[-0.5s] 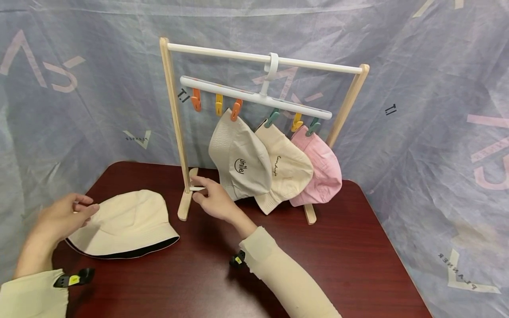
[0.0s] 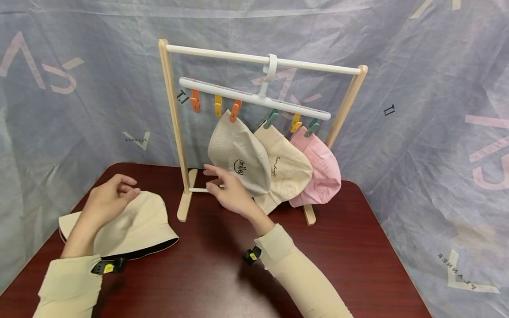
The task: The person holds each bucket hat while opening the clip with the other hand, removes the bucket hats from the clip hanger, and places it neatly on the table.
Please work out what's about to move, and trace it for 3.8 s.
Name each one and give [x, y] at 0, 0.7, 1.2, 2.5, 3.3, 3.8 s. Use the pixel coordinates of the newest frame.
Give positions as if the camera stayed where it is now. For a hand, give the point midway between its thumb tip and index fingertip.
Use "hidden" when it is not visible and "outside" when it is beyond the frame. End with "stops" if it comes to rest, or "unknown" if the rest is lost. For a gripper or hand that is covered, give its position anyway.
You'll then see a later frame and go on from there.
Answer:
left hand: [137, 187] [190, 159] [200, 148] [216, 128] [220, 124] [220, 125]
right hand: [205, 175] [230, 159] [240, 152] [254, 143] [260, 140] [255, 133]

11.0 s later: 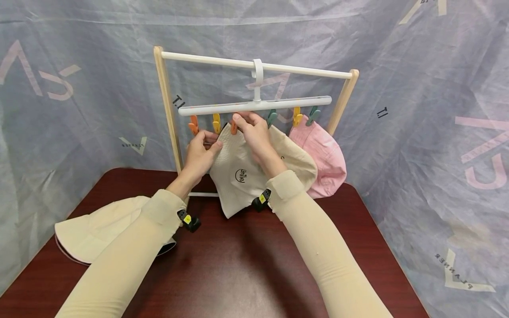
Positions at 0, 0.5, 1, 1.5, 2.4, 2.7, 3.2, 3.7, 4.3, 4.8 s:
beige bucket hat with Smile logo: [238, 170] [238, 170] [238, 171] [238, 171] [237, 173] [236, 177] [235, 179] [235, 181] stops
left hand: [221, 139] [221, 139] [222, 140] [222, 140] [222, 142] [222, 145] [221, 148] [219, 149] [216, 152] [214, 153]

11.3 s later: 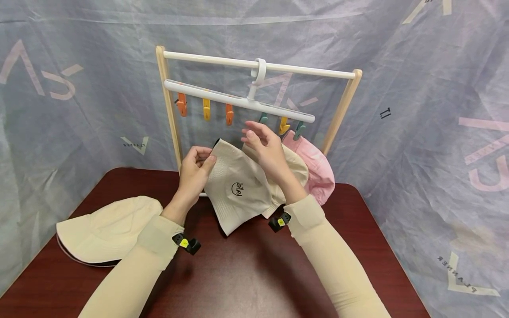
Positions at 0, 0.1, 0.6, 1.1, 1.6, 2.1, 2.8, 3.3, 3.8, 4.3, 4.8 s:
beige bucket hat with Smile logo: hidden [235, 185] [234, 186] [233, 187] [230, 188] [227, 189] [223, 190] stops

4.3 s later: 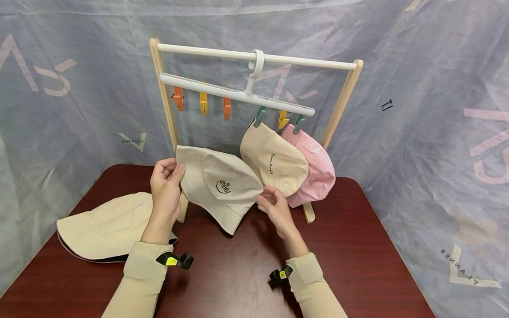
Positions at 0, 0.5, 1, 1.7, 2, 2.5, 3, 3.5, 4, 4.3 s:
left hand: [180, 162] [179, 162] [180, 162] [178, 162] [177, 162] [174, 161] [170, 163] [167, 165] [168, 173] [169, 177]
right hand: [260, 193] [256, 197] [253, 200] [253, 201] [255, 199] [256, 198] [256, 196] [256, 195] stops

